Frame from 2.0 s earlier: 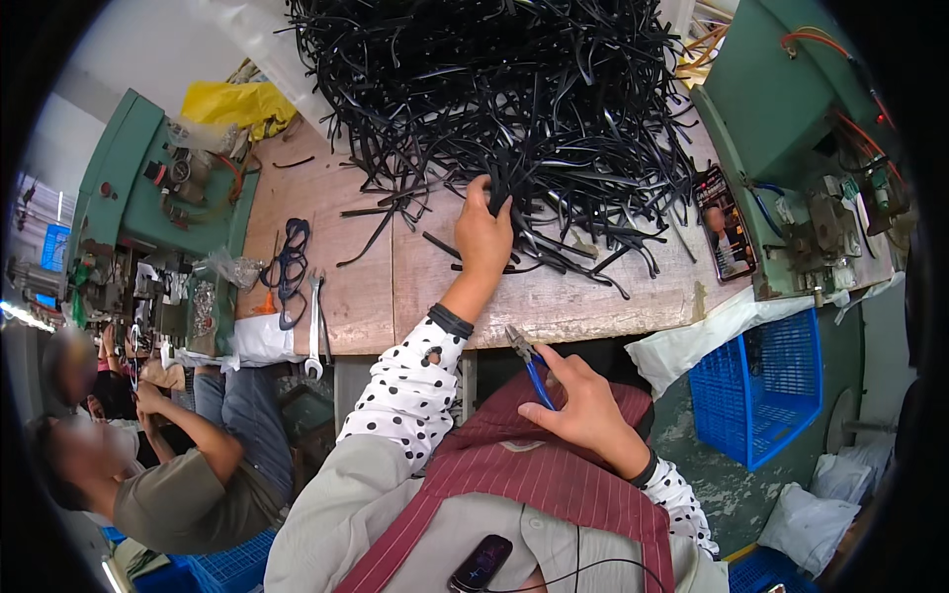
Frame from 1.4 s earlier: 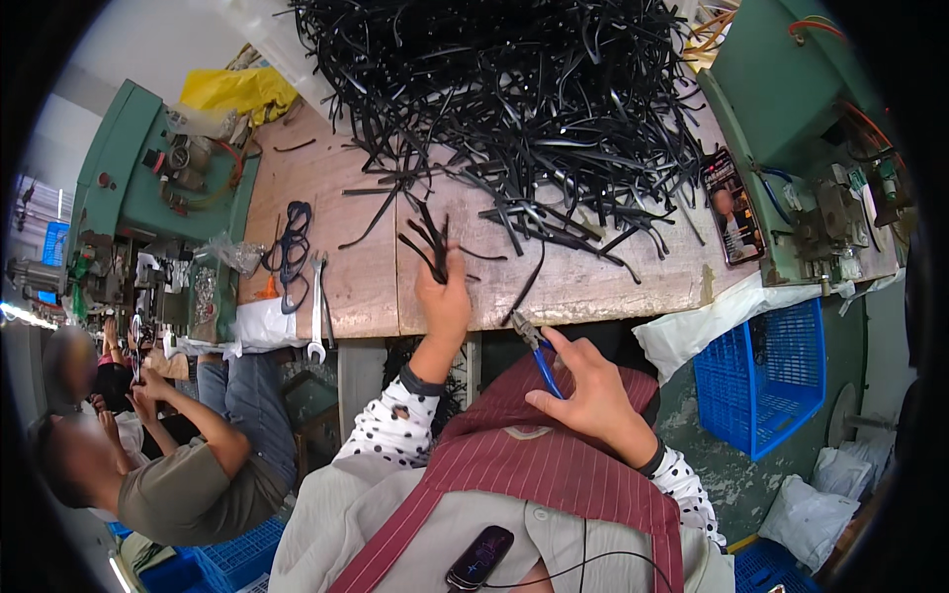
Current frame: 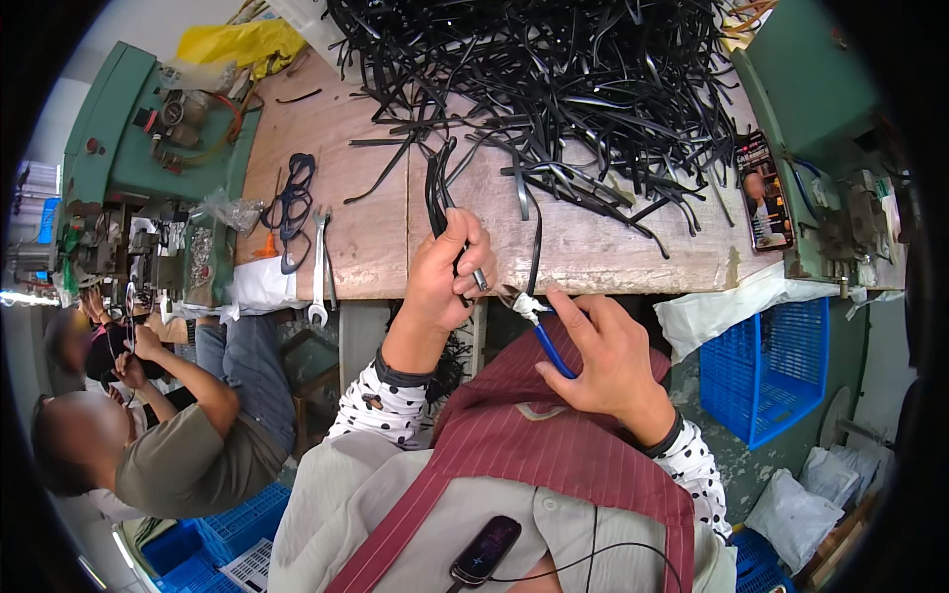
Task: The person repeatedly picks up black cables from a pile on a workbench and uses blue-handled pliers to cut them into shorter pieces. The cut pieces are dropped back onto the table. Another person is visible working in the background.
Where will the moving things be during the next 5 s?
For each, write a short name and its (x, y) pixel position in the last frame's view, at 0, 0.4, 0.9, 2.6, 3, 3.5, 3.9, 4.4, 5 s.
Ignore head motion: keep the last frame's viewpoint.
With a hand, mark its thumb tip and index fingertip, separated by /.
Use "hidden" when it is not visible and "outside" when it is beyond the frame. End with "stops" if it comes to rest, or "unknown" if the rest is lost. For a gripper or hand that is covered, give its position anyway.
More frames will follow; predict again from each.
bunch of black plastic strips: (442, 216) (453, 230) (437, 293) (433, 236) (434, 248) (455, 234) (439, 255) (428, 286) (427, 275)
left hand: (448, 207)/(473, 238) (453, 216)/(476, 250) (458, 269)/(472, 272) (447, 216)/(464, 195) (457, 228)/(466, 201) (476, 215)/(498, 202) (436, 225)/(468, 251) (447, 279)/(474, 278) (429, 257)/(461, 265)
right hand: (548, 365)/(549, 288) (547, 370)/(539, 297) (530, 383)/(536, 304) (540, 366)/(555, 290) (534, 369)/(556, 289) (541, 367)/(558, 292) (533, 374)/(557, 293) (526, 377)/(549, 295) (522, 377)/(549, 297)

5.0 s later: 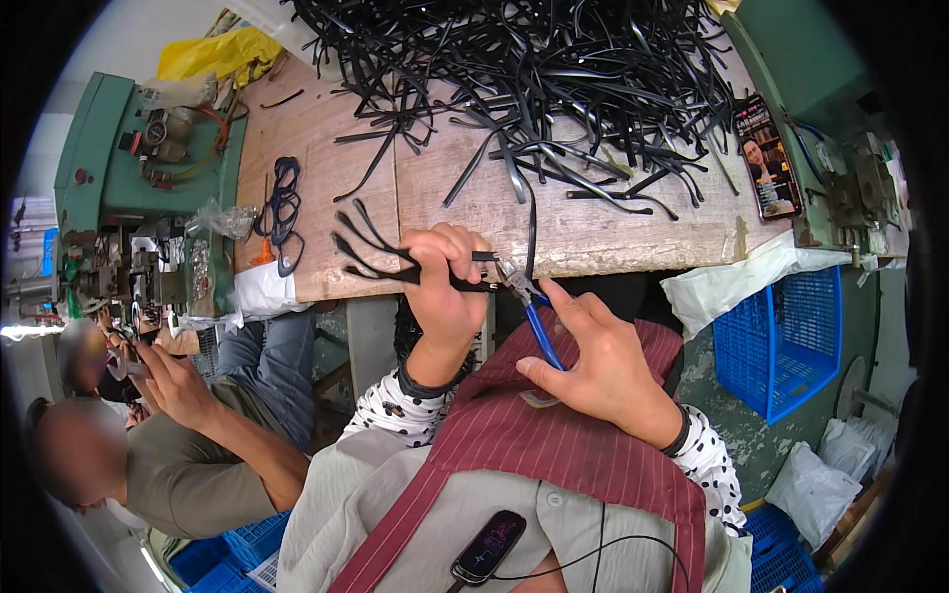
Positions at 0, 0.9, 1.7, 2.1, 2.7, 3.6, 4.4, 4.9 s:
blue-handled cutting pliers: (529, 301) (545, 294) (537, 311) (537, 304) (568, 296) (539, 310) (537, 308) (545, 297)
bunch of black plastic strips: (415, 268) (416, 179) (456, 212) (421, 265) (465, 211) (457, 210) (435, 277) (504, 141)
curved black plastic strip: (532, 227) (532, 227) (532, 227) (532, 227) (532, 227) (472, 207) hidden hidden
left hand: (415, 249)/(450, 255) (431, 182)/(428, 180) (455, 201)/(486, 231) (440, 254)/(471, 249) (496, 222)/(501, 210) (455, 188)/(490, 213) (471, 264)/(483, 251) (509, 158)/(486, 154)
right hand: (525, 367)/(548, 281) (538, 356)/(559, 275) (557, 352)/(550, 278) (543, 365)/(547, 281) (557, 353)/(576, 271) (553, 355)/(553, 277) (542, 375)/(547, 288) (542, 365)/(555, 285)

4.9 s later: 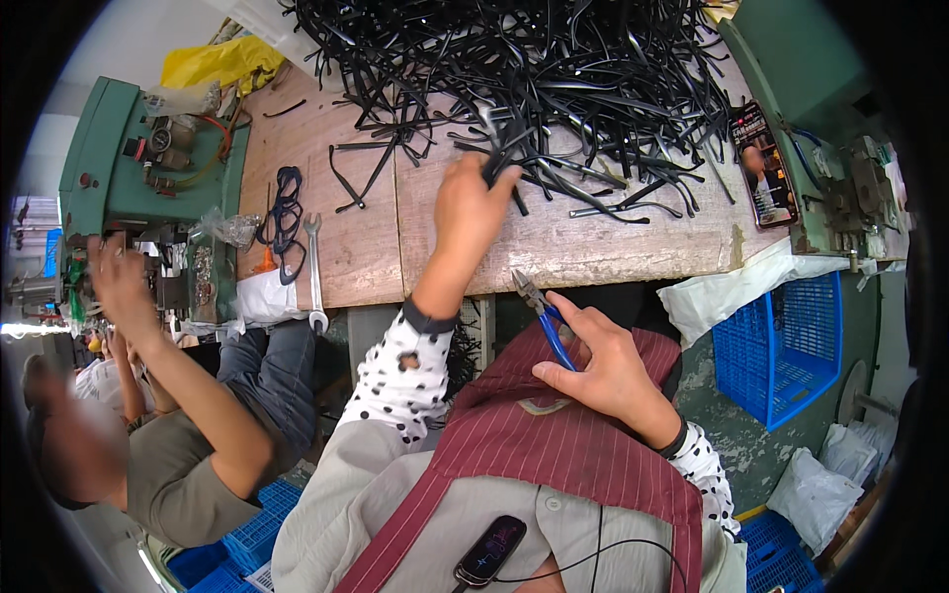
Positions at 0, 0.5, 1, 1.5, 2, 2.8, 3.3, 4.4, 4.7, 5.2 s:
bunch of black plastic strips: (503, 153) (459, 210) (466, 217) (437, 277) (452, 209) (429, 170) (466, 212) (407, 278) (415, 260) (576, 188)
left hand: (507, 170)/(485, 165) (466, 185)/(489, 203) (464, 201)/(490, 228) (468, 264)/(482, 260) (479, 189)/(491, 184) (453, 166)/(424, 139) (471, 220)/(466, 213) (437, 276)/(453, 253) (447, 250)/(464, 246) (538, 187)/(564, 167)
right hand: (539, 373)/(552, 295) (549, 357)/(561, 276) (549, 359)/(554, 282) (536, 371)/(545, 289) (542, 365)/(557, 285) (537, 373)/(555, 288) (543, 365)/(563, 281) (539, 382)/(544, 296) (543, 378)/(544, 301) (542, 381)/(554, 295)

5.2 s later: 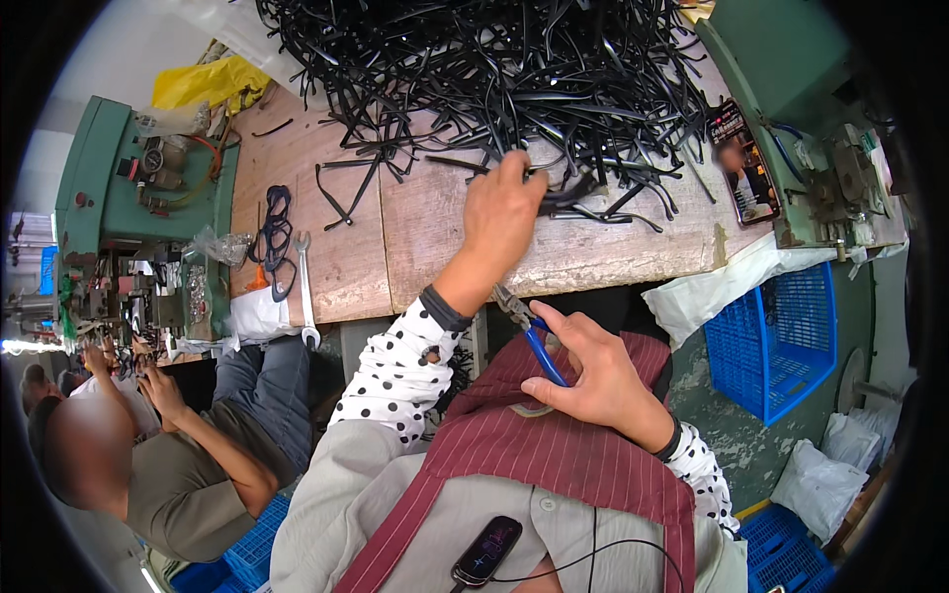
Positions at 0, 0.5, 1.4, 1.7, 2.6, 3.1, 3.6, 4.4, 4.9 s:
blue-handled cutting pliers: (528, 325) (534, 316) (516, 334) (510, 347) (524, 322) (531, 325) (515, 327) (526, 323) (535, 313)
bunch of black plastic strips: (555, 197) (422, 200) (416, 235) (412, 242) (408, 247) (487, 178) (433, 236) (396, 284) (431, 238)
left hand: (518, 199)/(543, 178) (456, 198)/(446, 198) (420, 227)/(449, 256) (410, 242)/(439, 275) (427, 228)/(452, 227) (471, 178)/(475, 161) (418, 216)/(446, 247) (409, 304)/(443, 280) (425, 226)/(462, 234)
right hand: (528, 387)/(535, 303) (531, 381)/(543, 296) (537, 375)/(527, 303) (537, 383)/(519, 315) (530, 383)/(531, 307) (531, 386)/(541, 304) (534, 371)/(528, 295) (537, 383)/(535, 301) (542, 377)/(544, 303)

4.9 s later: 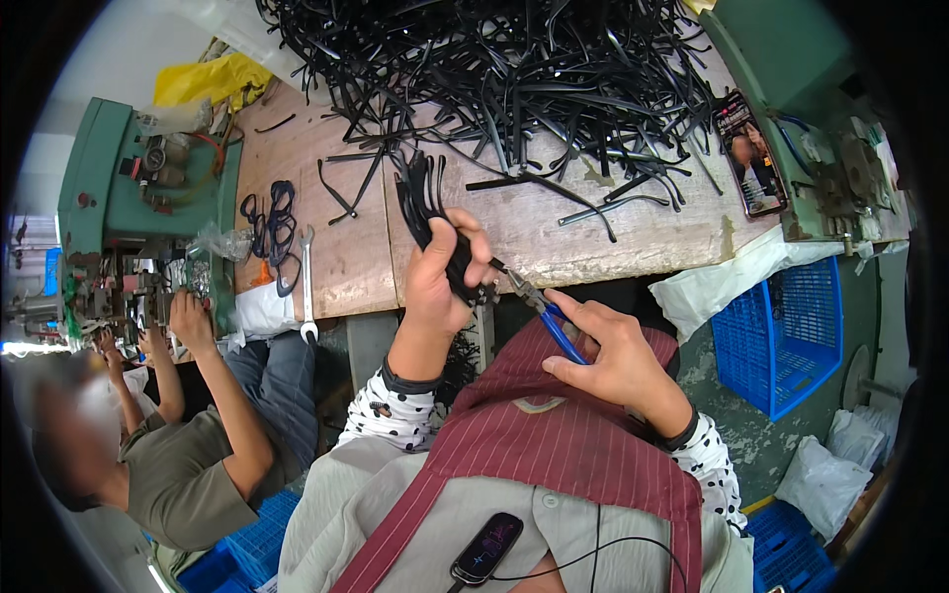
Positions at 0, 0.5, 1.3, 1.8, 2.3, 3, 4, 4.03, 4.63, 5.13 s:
blue-handled cutting pliers: (541, 305) (538, 320) (525, 322) (531, 312) (538, 314) (541, 312) (537, 309) (538, 310) (523, 325) (525, 329)
bunch of black plastic strips: (436, 230) (582, 202) (439, 228) (405, 270) (415, 256) (455, 156) (458, 218) (451, 212) (440, 239) (430, 250)
left hand: (430, 218)/(467, 226) (552, 191)/(562, 186) (426, 215)/(457, 244) (417, 283)/(448, 267) (430, 263)/(456, 256) (447, 171)/(455, 146) (428, 221)/(447, 200) (429, 221)/(446, 197) (420, 226)/(456, 261) (411, 238)/(449, 270)

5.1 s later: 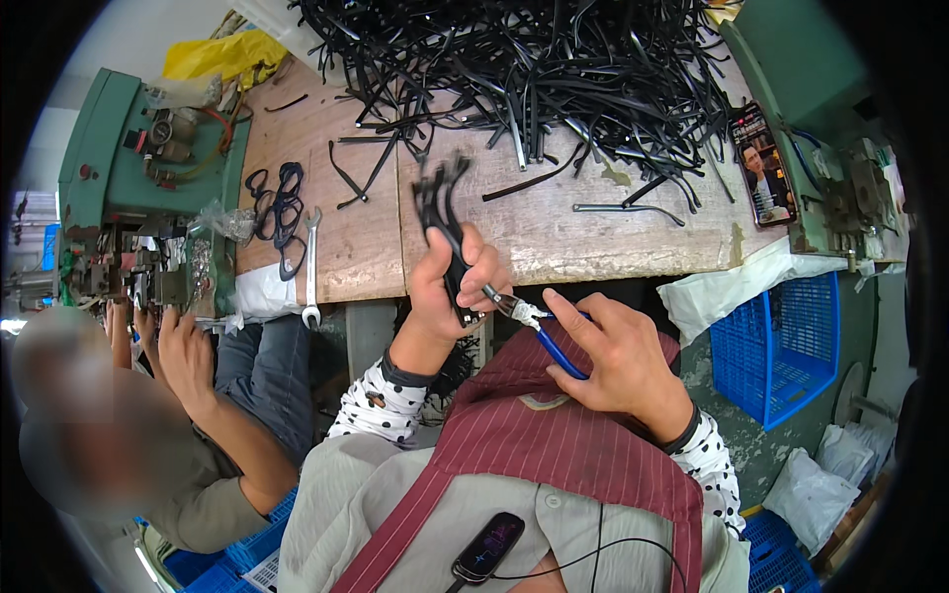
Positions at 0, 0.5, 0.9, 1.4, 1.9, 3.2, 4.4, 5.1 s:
blue-handled cutting pliers: (537, 323) (540, 317) (542, 318) (546, 322) (550, 326) (540, 317) (552, 305) (552, 306)
bunch of black plastic strips: (446, 237) (426, 270) (413, 275) hidden hidden hidden hidden hidden
curved black plastic strip: hidden hidden hidden hidden (522, 179) (480, 208) (456, 235) (461, 216)
left hand: (427, 223)/(465, 259) (436, 286)/(474, 273) (423, 283)/(448, 291) (358, 193)/(339, 200) (505, 139)/(493, 136) (462, 205)/(490, 225) (476, 246)/(491, 246) (453, 214)/(484, 222)
right hand: (560, 366)/(549, 293) (551, 375)/(549, 296) (544, 376)/(548, 301) unknown

